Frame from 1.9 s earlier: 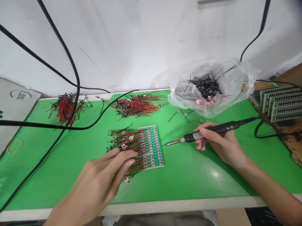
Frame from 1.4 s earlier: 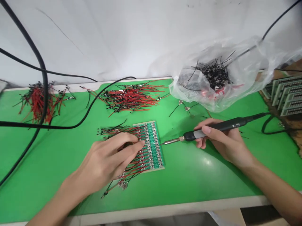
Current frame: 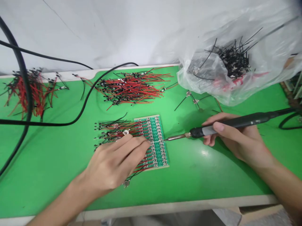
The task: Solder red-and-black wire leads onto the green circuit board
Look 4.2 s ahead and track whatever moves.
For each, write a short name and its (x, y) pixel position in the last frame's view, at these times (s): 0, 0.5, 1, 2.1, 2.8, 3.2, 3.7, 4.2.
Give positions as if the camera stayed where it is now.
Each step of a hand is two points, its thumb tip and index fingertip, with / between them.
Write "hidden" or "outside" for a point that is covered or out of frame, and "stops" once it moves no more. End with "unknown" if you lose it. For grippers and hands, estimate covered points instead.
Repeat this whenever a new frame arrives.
thin silver solder wire: (155, 141) (156, 141) (156, 141) (148, 141) (155, 145) stops
left hand: (140, 153)/(148, 147) (140, 154)/(147, 147) (140, 153)/(149, 145) (130, 147)/(140, 144) (140, 154)/(149, 147) (141, 153)/(149, 147) stops

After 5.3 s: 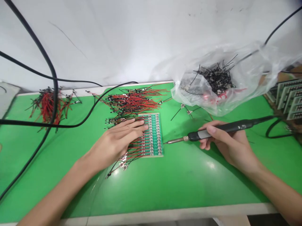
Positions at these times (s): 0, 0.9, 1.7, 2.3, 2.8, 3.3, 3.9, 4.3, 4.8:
black soldering iron: (211, 132) (208, 124) (205, 125) (204, 125) (204, 125) (204, 124) (205, 125) stops
thin silver solder wire: (97, 183) (104, 187) (108, 186) (107, 187) (107, 184) (105, 158) (126, 121) (98, 175) (150, 138)
left hand: (128, 136)/(145, 134) (141, 144)/(147, 141) (142, 146)/(151, 141) (144, 146)/(151, 140) (142, 145)/(149, 140) (111, 118)/(117, 132) (118, 128)/(121, 125) (123, 134)/(134, 129) (137, 143)/(142, 139)
right hand: (206, 128)/(201, 132) (202, 120)/(197, 124) (200, 122)/(195, 125) (198, 122)/(195, 124) (198, 122)/(195, 125) (197, 120)/(196, 127) (200, 120)/(197, 126) (199, 122)/(196, 124) (200, 125)/(196, 125)

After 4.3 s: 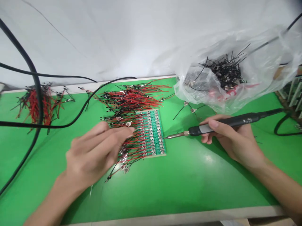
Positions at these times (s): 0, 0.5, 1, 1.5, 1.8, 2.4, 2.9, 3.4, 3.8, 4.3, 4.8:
thin silver solder wire: (92, 188) (151, 140) (152, 140) (152, 140) (153, 141) (154, 142) (154, 143) (154, 142) (154, 142) (155, 145) (156, 146)
left hand: (120, 137)/(133, 132) (137, 146)/(142, 141) (139, 145)/(144, 142) (140, 146)/(144, 143) (141, 146)/(144, 144) (142, 147)/(147, 145) (141, 148)/(144, 145) (141, 149)/(146, 144) (139, 148)/(146, 144) (140, 153)/(147, 146) (141, 154)/(148, 147)

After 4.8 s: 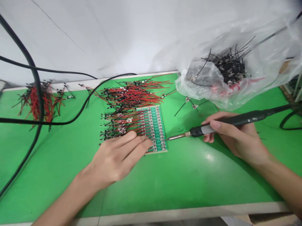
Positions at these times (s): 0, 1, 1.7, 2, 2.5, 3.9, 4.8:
thin silver solder wire: (157, 142) (151, 136) (107, 185) (110, 184) (108, 186) stops
left hand: (142, 150)/(149, 143) (139, 145)/(145, 140) (130, 140)/(141, 132) (133, 142)/(143, 134) (140, 149)/(144, 143) (136, 151)/(143, 150) (136, 147)/(141, 146)

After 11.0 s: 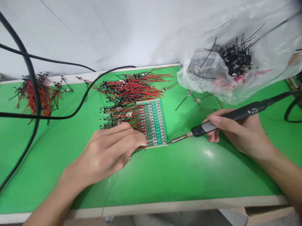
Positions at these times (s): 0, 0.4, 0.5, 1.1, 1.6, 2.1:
left hand: (134, 145)/(145, 143) (133, 144)/(145, 142) (133, 144)/(145, 142) (137, 143)/(143, 140) stops

